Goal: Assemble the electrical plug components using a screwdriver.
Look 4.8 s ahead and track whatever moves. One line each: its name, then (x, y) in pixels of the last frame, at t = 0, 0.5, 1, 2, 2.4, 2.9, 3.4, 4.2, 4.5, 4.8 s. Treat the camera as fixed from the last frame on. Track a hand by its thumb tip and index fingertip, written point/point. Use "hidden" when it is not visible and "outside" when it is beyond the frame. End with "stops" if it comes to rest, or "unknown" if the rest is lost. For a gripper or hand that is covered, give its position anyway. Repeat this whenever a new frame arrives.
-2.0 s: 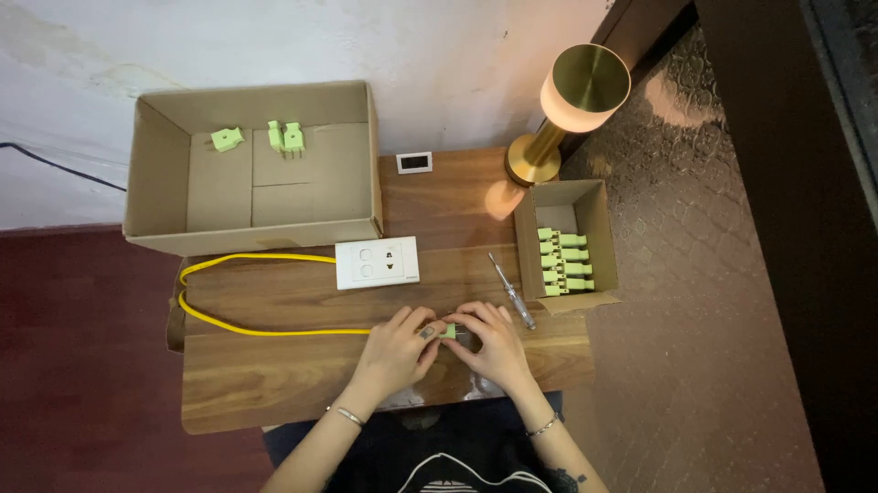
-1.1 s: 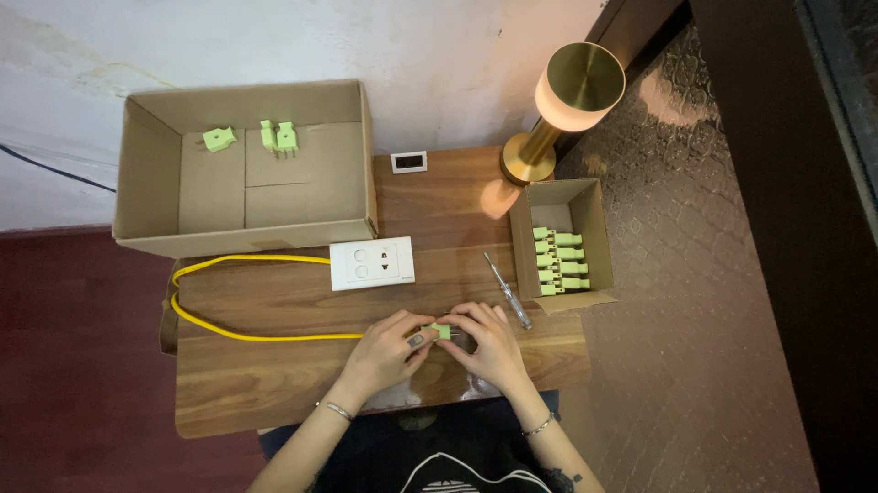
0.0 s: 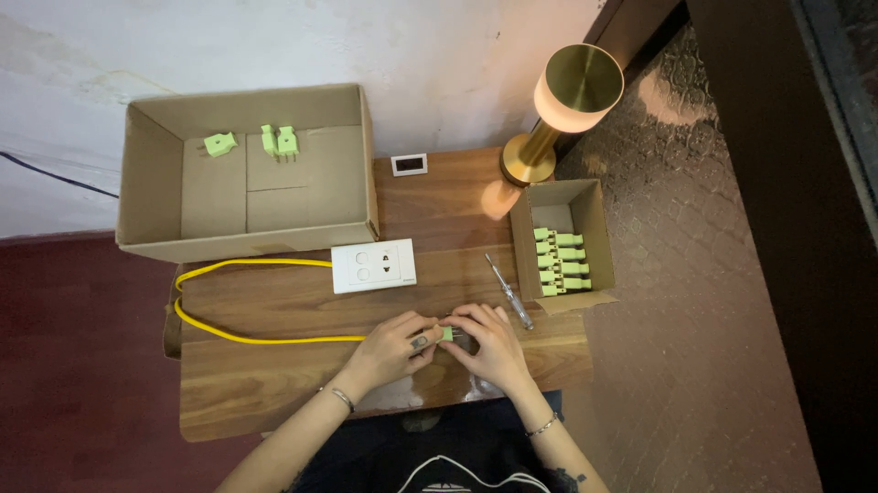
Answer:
light green plug with yellow cord: (444, 333) (444, 334) (440, 331) (444, 333) (447, 324) (430, 297) (437, 299) (446, 306) stops
left hand: (430, 344)/(438, 338) (432, 344)/(441, 334) (433, 343)/(438, 336) (436, 338)/(439, 328) (442, 335)/(448, 320) (430, 307)/(435, 300) (439, 310)/(439, 299) (451, 318)/(450, 309) stops
right hand: (444, 346)/(443, 327) (443, 345)/(443, 326) (442, 345)/(442, 323) (439, 351)/(441, 322) (450, 328)/(449, 318) (452, 307)/(449, 300) (457, 307)/(455, 302) stops

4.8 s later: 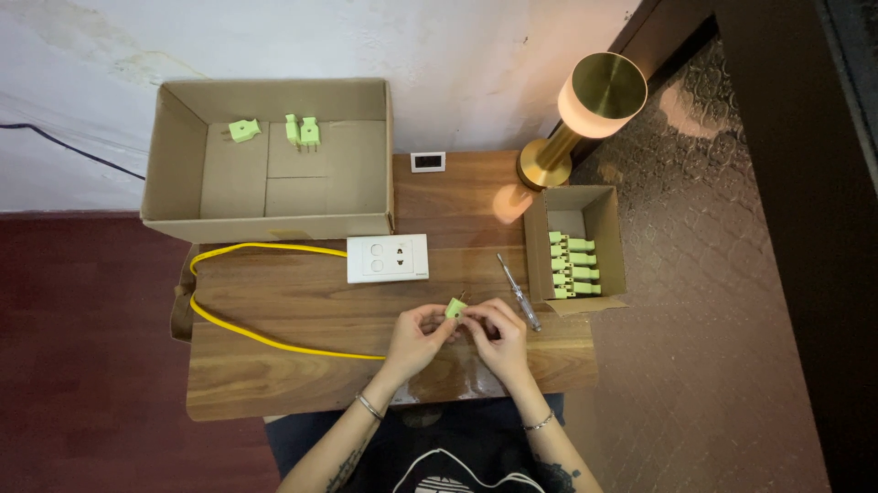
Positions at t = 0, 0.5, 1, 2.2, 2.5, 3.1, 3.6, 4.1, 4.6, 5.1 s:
clear-handled screwdriver: (519, 294) (519, 293) (509, 312) (489, 328) stops
right hand: (463, 316)/(463, 312) (523, 312)/(530, 309) (517, 327)/(522, 319) (513, 339)/(494, 329) (484, 342)/(492, 340) (492, 343)/(496, 337) (488, 347)/(496, 334) (493, 342)/(501, 338) stops

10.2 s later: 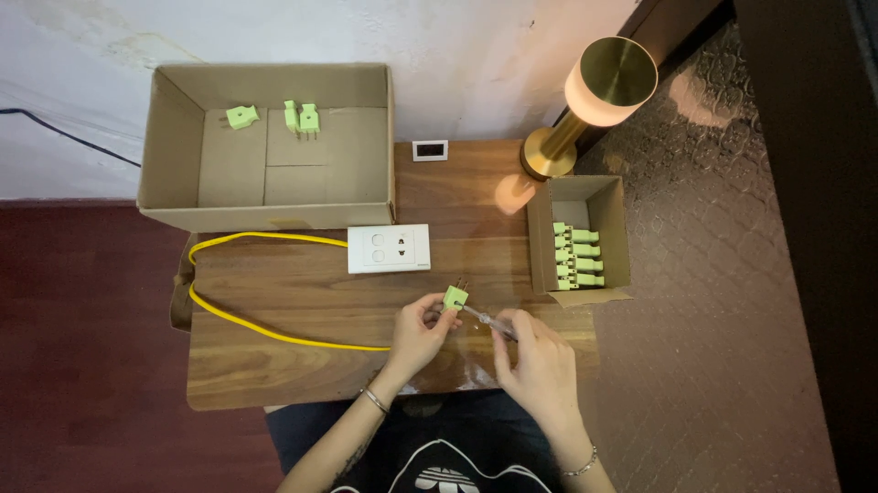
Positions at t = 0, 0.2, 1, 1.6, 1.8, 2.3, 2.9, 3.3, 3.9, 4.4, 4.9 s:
clear-handled screwdriver: (490, 320) (490, 322) (487, 325) (485, 331) (488, 327) (487, 325) (489, 322) (489, 319) (488, 318) (499, 321) (521, 305)
right hand: (497, 334)/(502, 325) (496, 336)/(500, 331) (486, 329)/(502, 338) (488, 344)/(492, 341) (493, 337)/(498, 336) (481, 330)/(495, 333) (488, 332)/(497, 329) (485, 322)/(501, 323) (481, 318)/(500, 326) (502, 323)/(506, 329) (519, 317)/(527, 322)

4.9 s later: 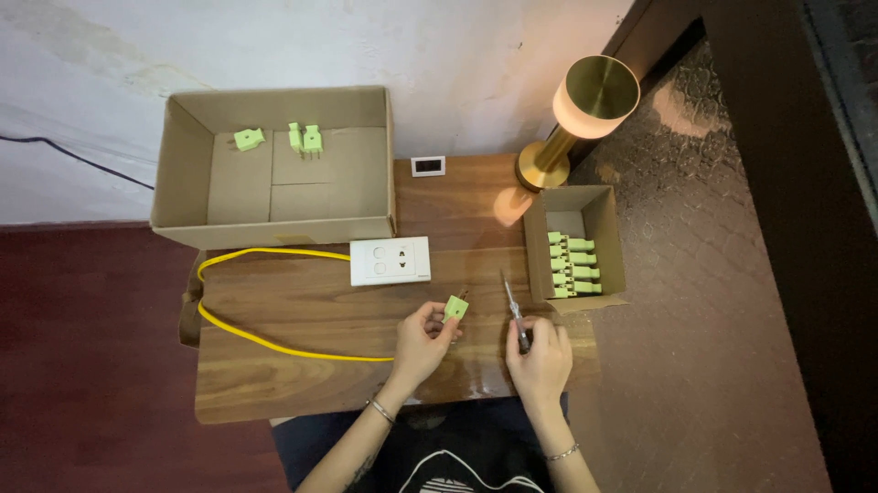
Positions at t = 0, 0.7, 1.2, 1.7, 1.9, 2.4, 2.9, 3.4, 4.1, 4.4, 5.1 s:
light green plug with yellow cord: (456, 308) (468, 313) (436, 264) (407, 254) (401, 259) stops
left hand: (456, 319)/(453, 314) (452, 333)/(460, 309) (447, 335)/(451, 324) (397, 279)/(382, 260) (398, 281)/(378, 261) (398, 278)/(378, 255) (398, 277)/(381, 256) (399, 276)/(383, 259) (387, 276)/(371, 255) (374, 266)/(355, 250) (372, 265)/(360, 251)
right hand: (515, 324)/(523, 329) (468, 334)/(449, 317) (429, 269)/(427, 257) (397, 262)/(400, 248) (391, 267)/(396, 251) (423, 273)/(426, 251) (425, 275)/(426, 254) stops

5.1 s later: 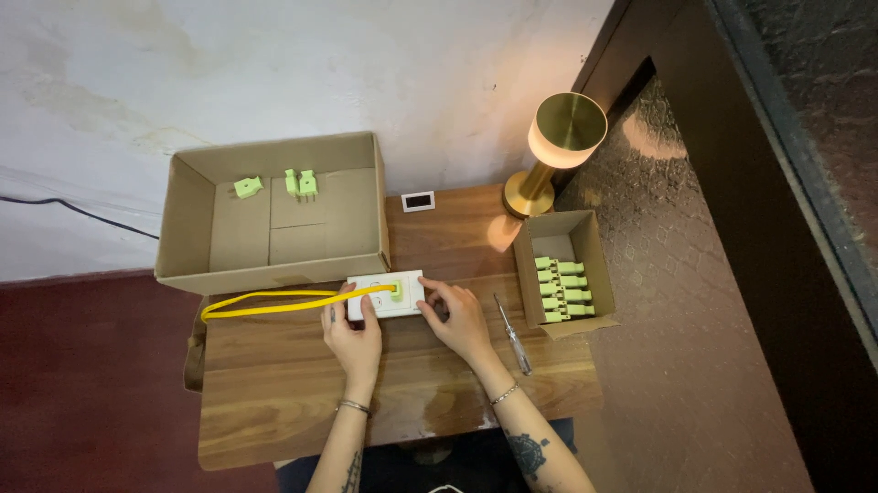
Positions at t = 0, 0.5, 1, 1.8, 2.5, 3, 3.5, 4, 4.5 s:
left hand: (365, 297)/(353, 284) (361, 298)/(353, 286) (392, 309)/(375, 285) (389, 310)/(377, 287) (387, 307)/(377, 288) (384, 302)/(379, 289) (381, 300)/(375, 285) (382, 302)/(370, 282) (385, 303)/(374, 289)

